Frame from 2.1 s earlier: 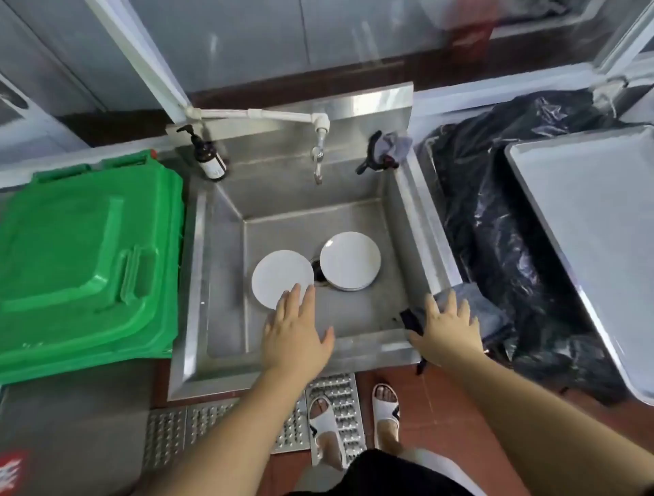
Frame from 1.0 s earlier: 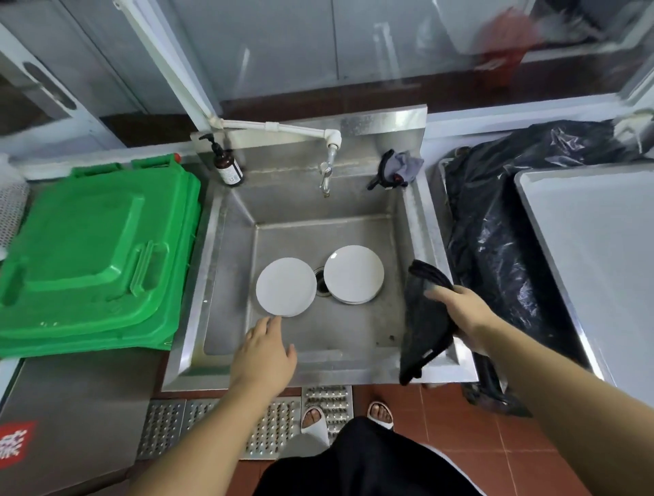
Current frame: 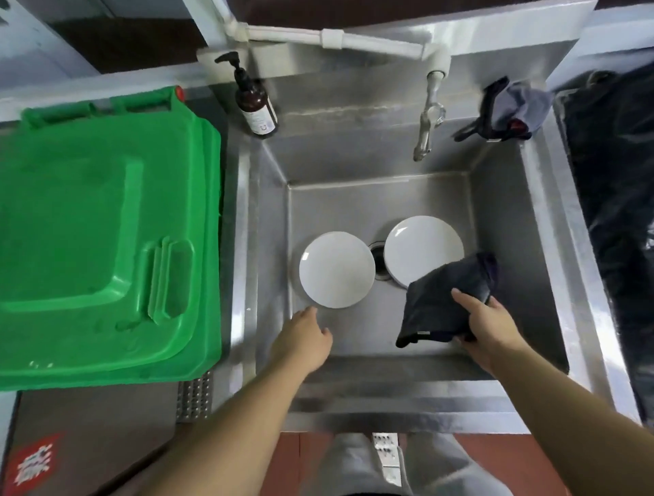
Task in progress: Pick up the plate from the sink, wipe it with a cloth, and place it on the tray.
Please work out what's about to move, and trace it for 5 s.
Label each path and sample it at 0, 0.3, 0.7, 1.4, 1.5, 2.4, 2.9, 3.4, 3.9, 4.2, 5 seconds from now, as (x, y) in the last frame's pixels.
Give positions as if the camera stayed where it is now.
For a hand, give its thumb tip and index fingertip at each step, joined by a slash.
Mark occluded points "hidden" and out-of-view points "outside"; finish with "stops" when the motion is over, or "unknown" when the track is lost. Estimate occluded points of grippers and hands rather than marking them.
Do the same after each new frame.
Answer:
gray and purple cloth: (445, 301) (422, 292) (419, 291) (430, 292) (432, 291) (506, 223) (602, 249) outside outside outside outside
white round plate: (336, 269) (336, 269) (336, 269) (332, 275) (328, 279) (377, 274) (496, 235) (556, 158) (599, 179) (651, 143) (539, 146)
left hand: (323, 324)/(314, 307) (323, 315)/(315, 307) (320, 304)/(321, 302) (313, 304)/(313, 294) (312, 302)/(309, 292) (353, 315)/(356, 288) (497, 305)/(511, 266) (593, 294)/(632, 213) (605, 322)/(634, 186) outside (485, 181)/(499, 158)
right hand: (451, 288)/(457, 285) (428, 287)/(432, 281) (427, 290)/(430, 284) (435, 290)/(438, 282) (439, 289)/(441, 282) (478, 223)/(478, 224) (553, 225)/(518, 180) (586, 133)/(622, 50) (598, 147)/outside outside outside

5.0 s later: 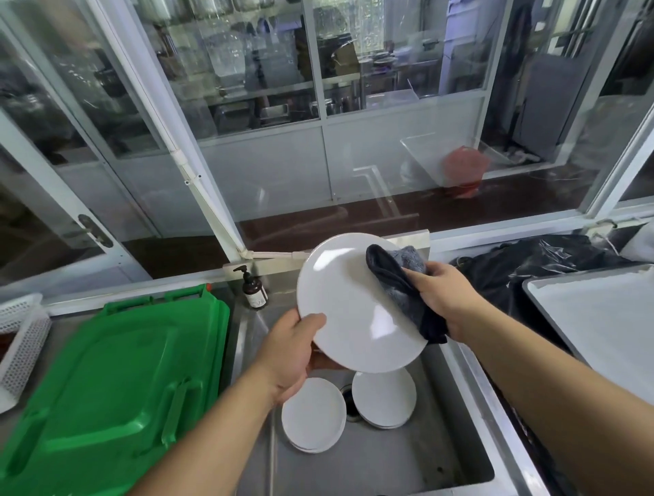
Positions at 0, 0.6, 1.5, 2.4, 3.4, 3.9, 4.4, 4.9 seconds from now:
gray and purple cloth: (406, 286) (403, 313) (410, 304) (402, 303) (397, 305) (400, 310) (375, 314) (369, 265)
white round plate: (363, 302) (357, 309) (366, 308) (361, 319) (354, 297) (357, 295) (367, 296) (367, 288)
left hand: (323, 315)/(329, 307) (333, 323)/(331, 323) (332, 314)/(330, 317) (316, 304)/(318, 311) (313, 294)/(322, 306) (319, 318)/(328, 313) (338, 320)/(353, 306) (361, 324)/(368, 305)
right hand: (393, 266)/(394, 279) (392, 291)/(392, 294) (401, 281)/(401, 286) (390, 282)/(390, 290) (391, 281)/(392, 293) (392, 286)/(393, 292) (363, 319)/(362, 279) (373, 253)/(377, 226)

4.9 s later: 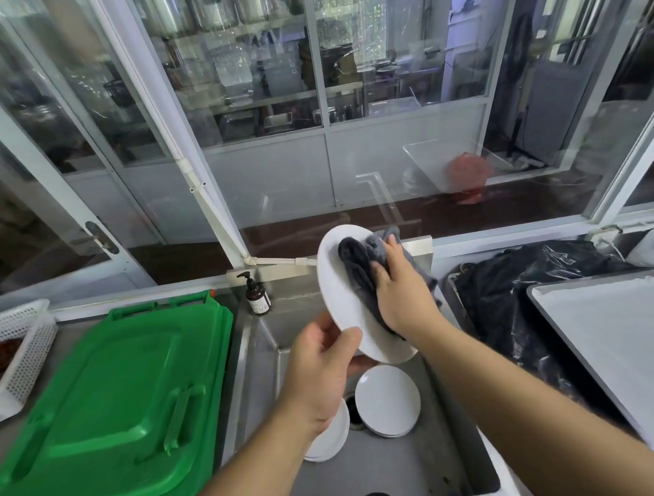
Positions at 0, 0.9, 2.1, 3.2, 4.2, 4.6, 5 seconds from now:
gray and purple cloth: (370, 271) (394, 299) (390, 350) (423, 328) (421, 327) (395, 347) (421, 336)
white round plate: (368, 294) (366, 311) (348, 298) (356, 319) (355, 319) (348, 309) (357, 323)
left hand: (362, 330)/(369, 310) (363, 357)/(360, 292) (329, 321)/(324, 303) (312, 311)/(317, 296) (307, 317)/(317, 299) (340, 336)/(331, 315) (304, 314)/(314, 307)
right hand: (374, 259)/(378, 232) (378, 257)/(374, 279) (383, 312)/(366, 318) (409, 297)/(393, 306) (406, 297)/(391, 307) (387, 308)/(370, 314) (408, 307)/(389, 317)

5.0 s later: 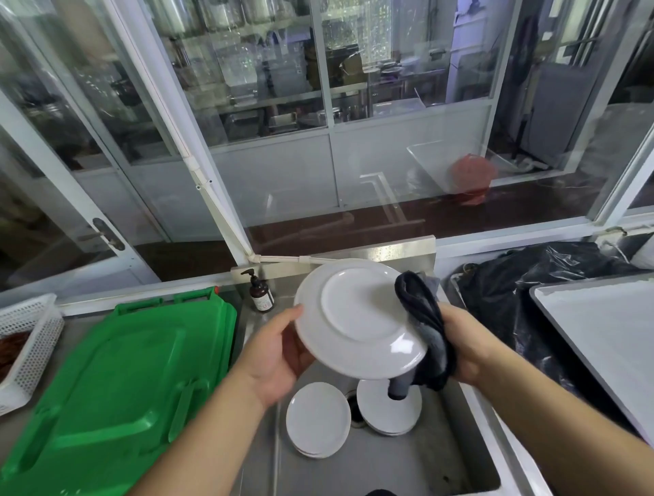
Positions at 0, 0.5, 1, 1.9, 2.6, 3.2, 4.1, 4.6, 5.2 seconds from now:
gray and purple cloth: (424, 332) (409, 339) (423, 332) (414, 323) (364, 302) (371, 300) (371, 311) (410, 341) (410, 357)
white round plate: (361, 318) (358, 315) (359, 324) (355, 300) (352, 283) (344, 284) (339, 298) (358, 311) (372, 311)
left hand: (309, 309)/(319, 303) (333, 332)/(333, 311) (308, 313)/(318, 305) (324, 316)/(335, 301) (333, 322)/(348, 304) (345, 315)/(351, 319) (352, 343)/(355, 336) (329, 329)/(325, 287) (337, 324)/(346, 329)
right hand: (411, 303)/(393, 313) (400, 302)/(388, 314) (410, 301)/(394, 311) (400, 276)/(394, 296) (349, 308)/(337, 260) (372, 271)/(368, 255) (364, 262)/(361, 283) (399, 308)/(395, 304) (405, 322)/(403, 320)

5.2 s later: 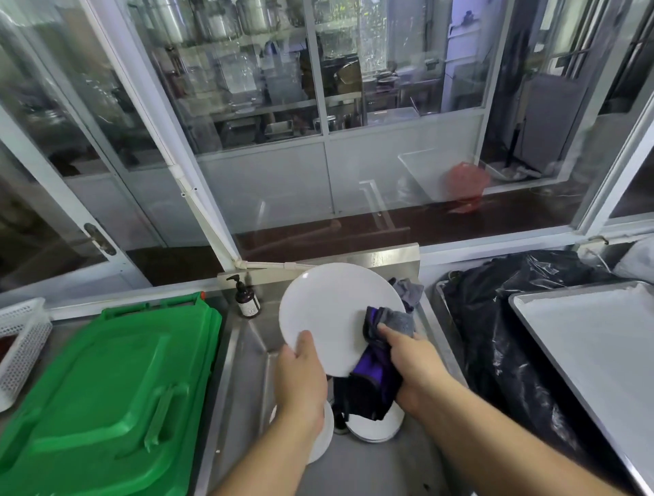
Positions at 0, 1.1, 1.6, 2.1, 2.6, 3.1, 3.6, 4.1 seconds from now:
gray and purple cloth: (378, 363) (485, 456) outside hidden outside outside outside outside
white round plate: (341, 318) (397, 393) outside outside outside outside outside outside
left hand: (305, 331)/(316, 336) (363, 367)/(374, 364) (560, 475)/(591, 482) outside outside outside (644, 393)/(636, 385) (618, 376)/(604, 367)
right hand: (374, 329)/(373, 327) (474, 403)/(475, 408) outside outside outside outside outside outside

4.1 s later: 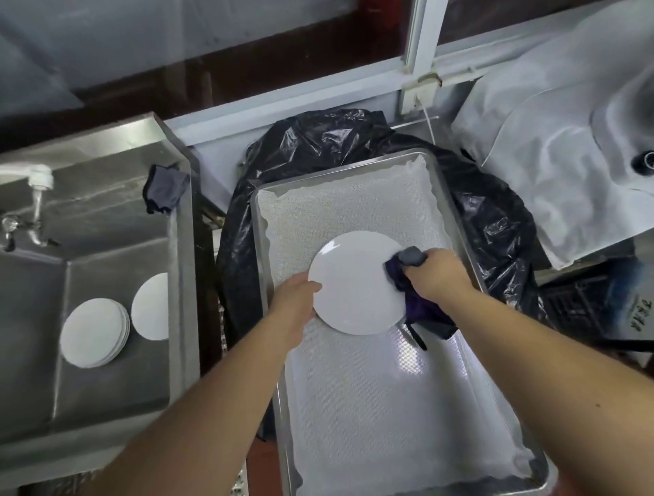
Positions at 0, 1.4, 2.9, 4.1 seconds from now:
gray and purple cloth: (419, 297) outside (1, 408) (107, 352)
white round plate: (360, 282) (311, 438) hidden hidden
left hand: (318, 290)/(321, 276) outside outside (61, 349)/(66, 348)
right hand: (406, 264)/(414, 270) (197, 485)/(215, 469) outside (113, 332)/(111, 340)

